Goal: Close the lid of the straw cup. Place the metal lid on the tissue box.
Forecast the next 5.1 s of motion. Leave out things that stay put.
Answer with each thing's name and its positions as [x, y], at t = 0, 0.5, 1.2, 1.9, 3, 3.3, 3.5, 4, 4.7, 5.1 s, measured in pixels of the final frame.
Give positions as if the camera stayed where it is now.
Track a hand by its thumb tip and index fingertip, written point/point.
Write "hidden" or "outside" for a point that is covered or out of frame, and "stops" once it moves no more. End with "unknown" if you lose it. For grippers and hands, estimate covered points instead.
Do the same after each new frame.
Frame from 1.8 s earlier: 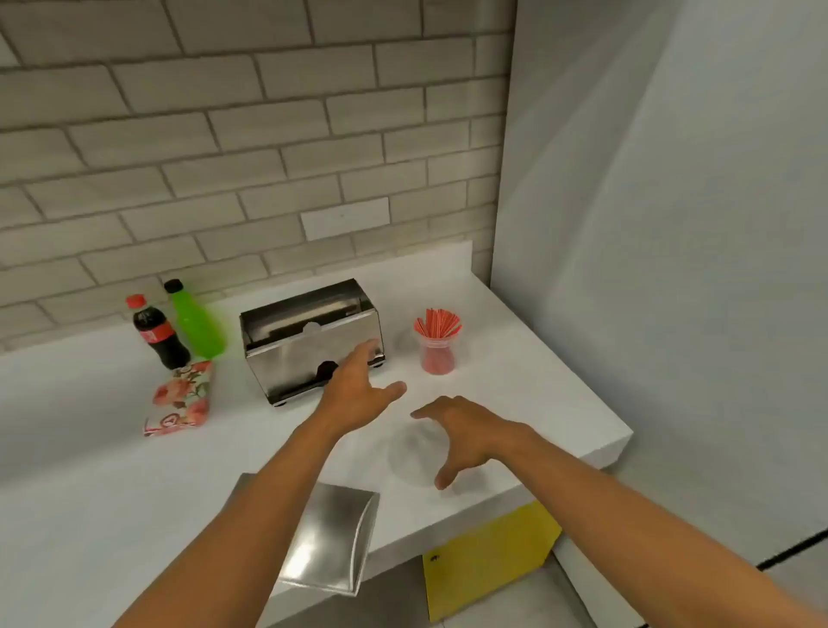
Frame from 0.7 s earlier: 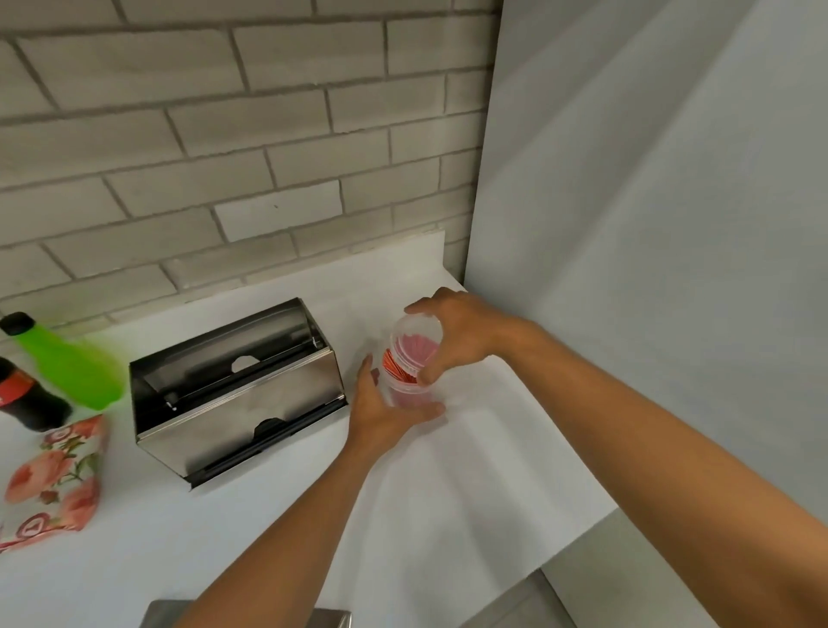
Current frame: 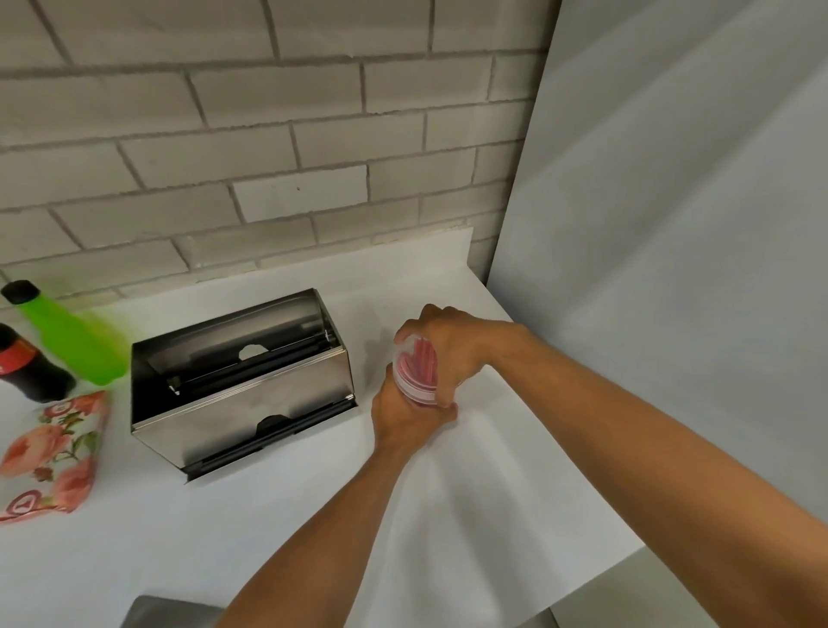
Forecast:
flat metal lid: [175, 616] [175, 616] [175, 616] [175, 616] outside outside outside outside [208, 371] [220, 355]
left hand: [459, 410]/[417, 366] [458, 409]/[417, 370] [466, 409]/[419, 364] [458, 431]/[403, 372] outside outside/[99, 627] outside [76, 575]/[75, 528] [139, 382]/[134, 393] [155, 364]/[142, 371]
right hand: [444, 404]/[400, 339] [402, 399]/[425, 330] [453, 414]/[400, 340] [433, 432]/[401, 325] outside outside outside outside/[267, 489] [319, 394]/[266, 292] [324, 373]/[268, 287]

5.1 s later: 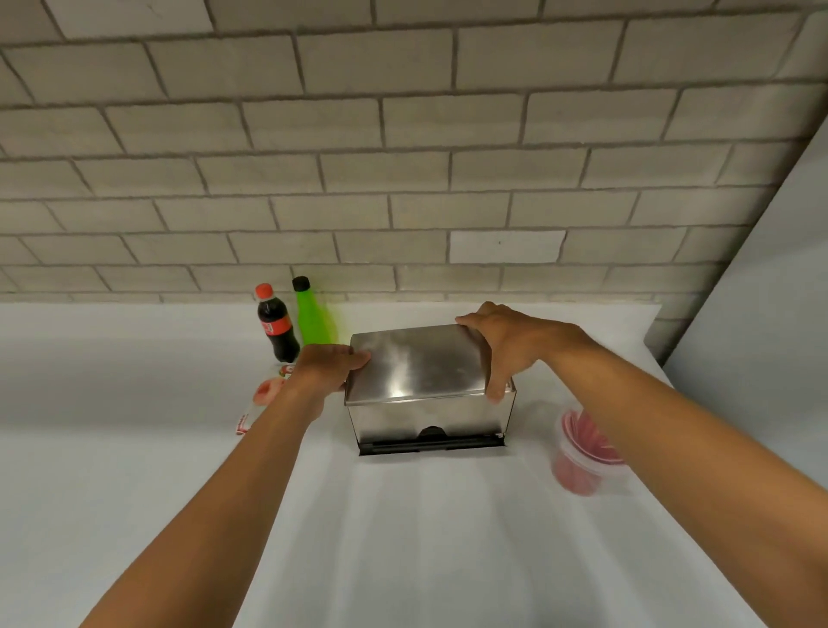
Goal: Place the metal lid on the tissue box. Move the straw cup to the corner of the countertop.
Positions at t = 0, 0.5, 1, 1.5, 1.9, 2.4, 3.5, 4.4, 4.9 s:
clear plastic cup lid: [591, 436] [591, 436] [591, 436] [591, 436] [591, 436] [591, 436] [609, 381] [591, 325] [585, 329]
clear cup of red straws: [581, 466] [581, 466] [581, 466] [581, 466] [581, 466] [581, 466] [596, 406] [584, 347] [577, 354]
left hand: [369, 357]/[360, 360] [369, 352]/[360, 356] [372, 353]/[364, 373] [372, 355]/[364, 373] [392, 344]/[369, 322] [542, 432]/[531, 352] [629, 425]/[576, 355] [611, 361]/[560, 311] [601, 380]/[532, 299]
right hand: [494, 405]/[461, 319] [495, 401]/[460, 328] [498, 403]/[460, 330] [495, 411]/[471, 338] [497, 418]/[513, 336] [607, 456]/[652, 398] [621, 417]/[624, 366] [603, 355]/[606, 317] [582, 350]/[599, 299]

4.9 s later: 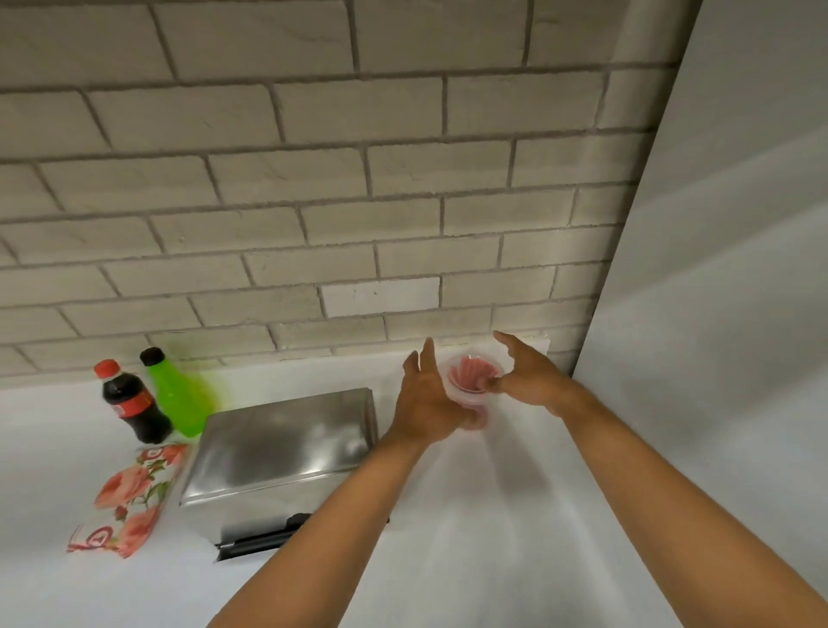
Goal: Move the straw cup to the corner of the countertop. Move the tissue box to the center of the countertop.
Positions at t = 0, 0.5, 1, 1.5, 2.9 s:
flat metal lid: [285, 442] [285, 442] [285, 442] [304, 417] [348, 362]
stainless steel tissue box: [278, 499] [278, 499] [278, 499] [312, 469] [351, 406]
left hand: [488, 419]/[424, 339] [342, 452]/[287, 351] [288, 512]/[253, 412] [267, 476]/[261, 405] [305, 414]/[306, 354]
right hand: [477, 386]/[494, 332] [382, 456]/[399, 358] [350, 487]/[370, 391] [352, 465]/[372, 393] [389, 408]/[399, 353]

